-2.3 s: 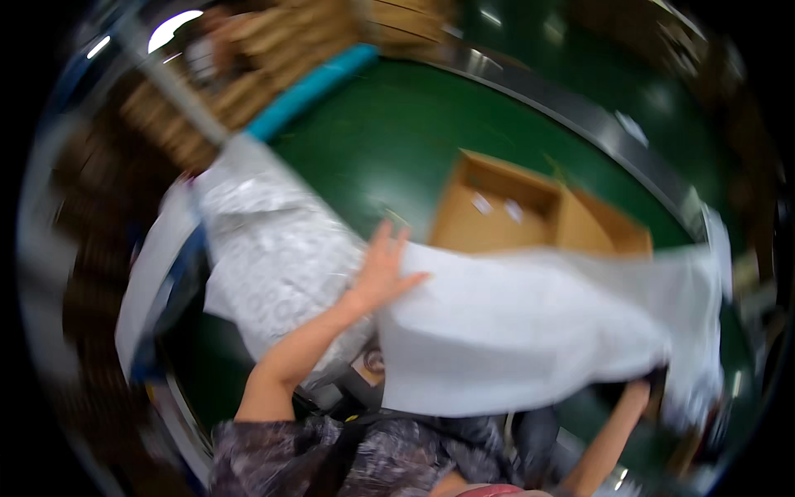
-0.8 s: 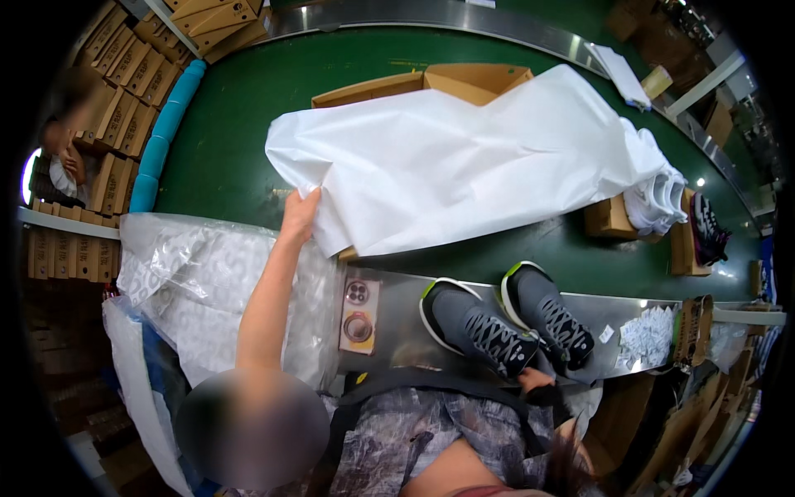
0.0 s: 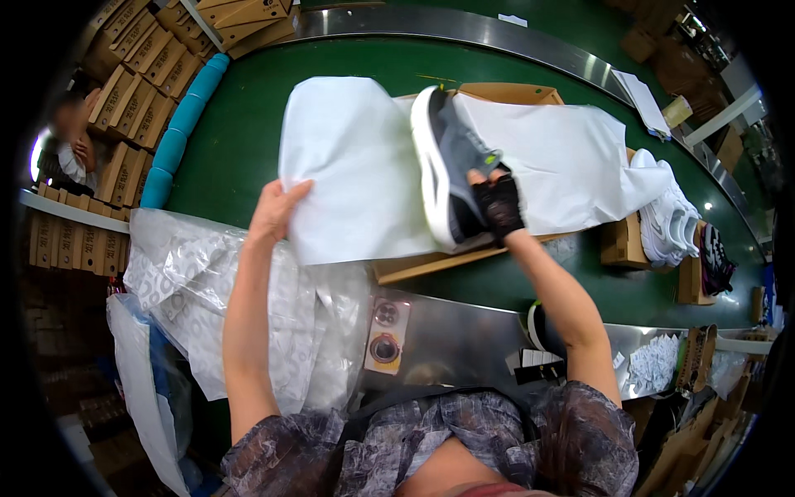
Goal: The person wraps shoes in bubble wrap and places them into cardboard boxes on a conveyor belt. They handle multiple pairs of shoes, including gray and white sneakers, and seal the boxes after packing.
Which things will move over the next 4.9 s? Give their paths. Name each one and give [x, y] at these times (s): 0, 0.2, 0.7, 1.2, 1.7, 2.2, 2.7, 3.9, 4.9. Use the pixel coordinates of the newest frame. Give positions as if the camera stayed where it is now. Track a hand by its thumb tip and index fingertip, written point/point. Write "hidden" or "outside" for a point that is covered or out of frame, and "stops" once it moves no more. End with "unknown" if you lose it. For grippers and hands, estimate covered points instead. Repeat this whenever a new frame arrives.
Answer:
white wrapping paper sheet: [478, 155] [479, 159] [469, 159] [462, 169] [444, 172] [444, 172] [444, 172] [522, 149] hidden
large printed cardboard shoebox: [460, 180] [460, 180] [460, 180] [460, 180] [460, 180] [460, 180] [460, 180] [501, 165] [465, 195]
gray sneaker with green toe: [453, 168] [407, 180] hidden hidden hidden hidden hidden hidden hidden
gray sneaker with green toe: [547, 333] [547, 333] [547, 333] [547, 333] [558, 334] [519, 292] [400, 168] [464, 180] hidden
left hand: [315, 184]/[319, 182] [376, 168]/[379, 165] [451, 213]/[438, 195] [444, 214]/[426, 193] [522, 323]/[523, 280] [524, 324]/[530, 261] [387, 154]/[400, 165] [469, 187]/[467, 181] [418, 245]/[414, 232]
right hand: [472, 181]/[479, 192] [410, 199]/[418, 208] [503, 233]/[515, 211] [567, 316]/[581, 288] [570, 374]/[584, 338] [560, 325]/[549, 264] [541, 246]/[544, 218] [559, 255]/[568, 249] [544, 261]/[540, 245]

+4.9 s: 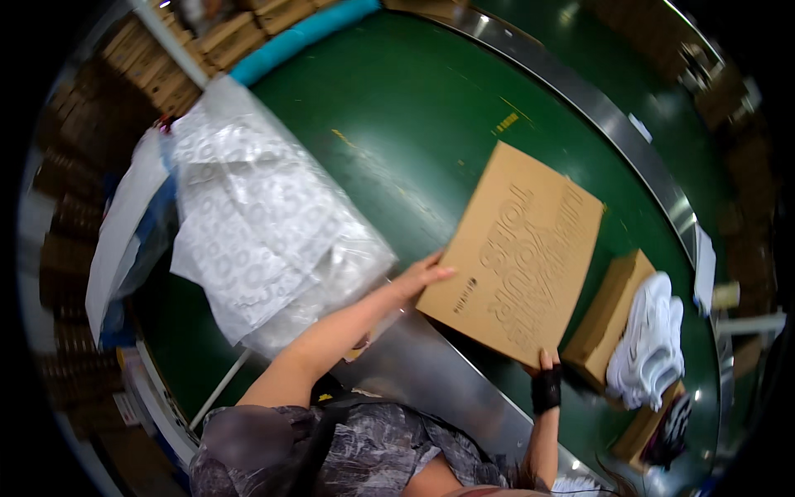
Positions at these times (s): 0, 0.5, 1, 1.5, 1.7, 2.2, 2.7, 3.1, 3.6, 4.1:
large printed cardboard shoebox: [518, 255] [544, 260] [408, 265] [153, 287] [144, 314] [160, 320] [167, 335] [167, 349] [170, 368] [151, 348]
left hand: [453, 269]/[455, 255] [463, 225]/[483, 234] [213, 282]/[271, 267] [75, 349]/[99, 326] [86, 371]/[107, 354] [106, 380]/[130, 362] [116, 393]/[146, 378] [120, 406]/[153, 392] [146, 429]/[157, 401] [148, 423]/[153, 401]
right hand: [541, 354]/[546, 338] [593, 341]/[611, 320] [544, 448]/[633, 388] [100, 285]/[119, 210] [99, 286]/[114, 239] [131, 264]/[144, 230] [139, 276]/[149, 248] [143, 289]/[151, 263] [154, 328]/[150, 292] [166, 332]/[157, 278]

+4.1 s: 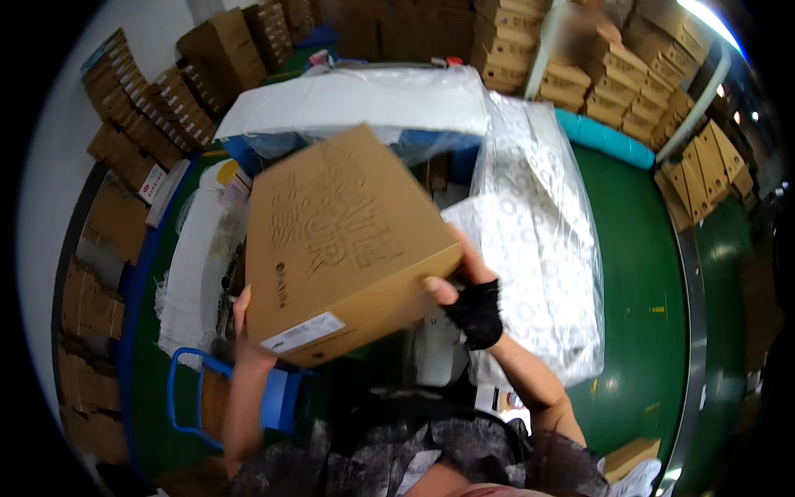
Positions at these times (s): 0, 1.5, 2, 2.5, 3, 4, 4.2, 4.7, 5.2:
large printed cardboard shoebox: [342, 246] [565, 282] [536, 255] [538, 262] [545, 278] stops
left hand: [247, 285]/[273, 273] [454, 272]/[455, 255] [406, 253]/[433, 249] [543, 220]/[534, 160] [511, 170]/[551, 206] [510, 164]/[544, 192] [514, 165]/[547, 193] [519, 168]/[550, 197] [524, 170]/[549, 201]
right hand: [430, 281]/[448, 229] [594, 374]/[631, 365] [541, 361]/[549, 348] [536, 366]/[545, 349] [566, 329]/[580, 288] [535, 245]/[541, 216] [540, 240]/[543, 216] [524, 248]/[528, 220] [526, 238]/[533, 222]

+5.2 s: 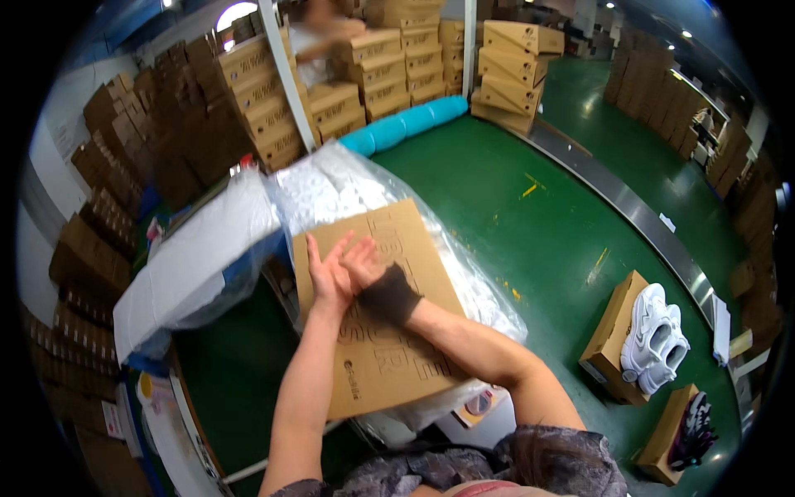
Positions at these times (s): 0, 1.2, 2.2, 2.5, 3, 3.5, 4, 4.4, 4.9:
large printed cardboard shoebox: [379, 311] [375, 323] [213, 433] [218, 405] [166, 229] stops
left hand: [309, 236]/[358, 235] [305, 369]/[330, 361] [222, 490]/[222, 465] [241, 437]/[248, 439] [327, 392]/[306, 375] [506, 459]/[505, 423] [492, 468]/[597, 407] [480, 411]/[581, 364] [442, 426]/[539, 362]
right hand: [354, 283]/[347, 267] [454, 397]/[481, 356] [285, 479]/[260, 438] [327, 477]/[316, 453] [427, 483]/[434, 463] [521, 476]/[526, 463] [565, 472]/[579, 464] [543, 464]/[538, 449] [521, 481]/[504, 471]

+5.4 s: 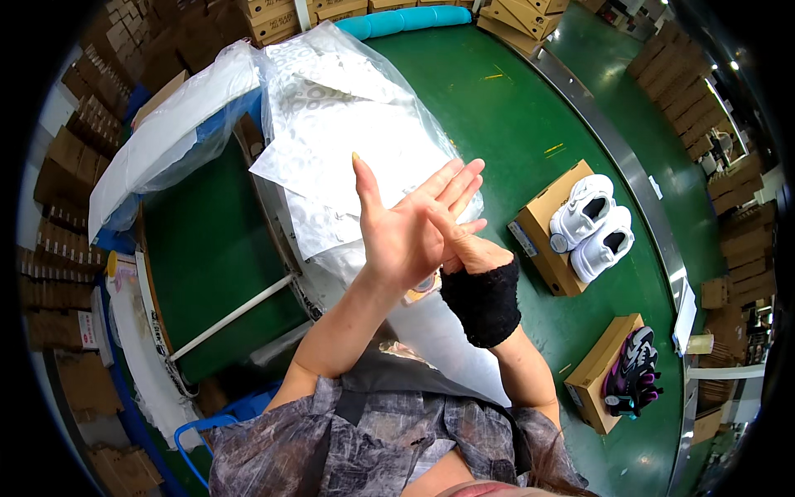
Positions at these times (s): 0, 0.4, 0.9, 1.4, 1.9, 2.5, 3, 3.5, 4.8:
left hand: [345, 168]/[465, 168] [352, 166]/[466, 166] [353, 163]/[463, 162] [360, 177]/[472, 174] [380, 205]/[453, 208] [401, 241]/[464, 251] [382, 194]/[468, 200] [378, 195]/[468, 198] [459, 279]/[475, 298]
right hand: [444, 258]/[432, 212] [452, 245]/[438, 208] [450, 253]/[428, 227] [462, 284]/[449, 243] [455, 304]/[439, 286] [472, 324]/[474, 300] [458, 291]/[454, 250] [458, 299]/[454, 261] [491, 363]/[494, 353]

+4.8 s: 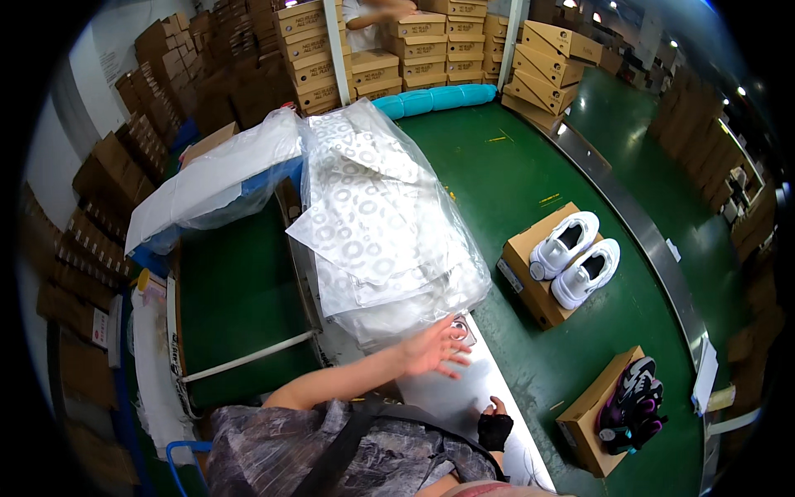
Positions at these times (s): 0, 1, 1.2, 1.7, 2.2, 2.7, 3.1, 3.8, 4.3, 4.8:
brown cardboard shoebox: [543, 267] [558, 276] [570, 321] [600, 430] [593, 460] stops
pair of white sneakers: [574, 260] [582, 261] [601, 317] [634, 441] [628, 477] [628, 477] [636, 483] [631, 494] stops
small brown cardboard shoebox: [596, 416] [596, 416] [596, 416] outside outside stops
pair of black and purple sneakers: [631, 406] [631, 406] [631, 406] [644, 495] outside stops
left hand: [451, 316]/[468, 337] [529, 256]/[538, 267] [541, 313]/[543, 317] [580, 448]/[573, 454] [494, 417]/[500, 394] [467, 414]/[477, 392] [473, 421]/[481, 397] [478, 426]/[488, 402] [519, 314]/[568, 342] [490, 311]/[579, 346]
right hand: [488, 407]/[492, 398] [518, 450]/[526, 450] [516, 447]/[526, 446] [514, 476]/[528, 473] [518, 480]/[528, 478] [531, 481]/[536, 482] [614, 475]/[634, 473] [613, 485]/[631, 485] [608, 440]/[615, 423] [546, 395]/[533, 378]

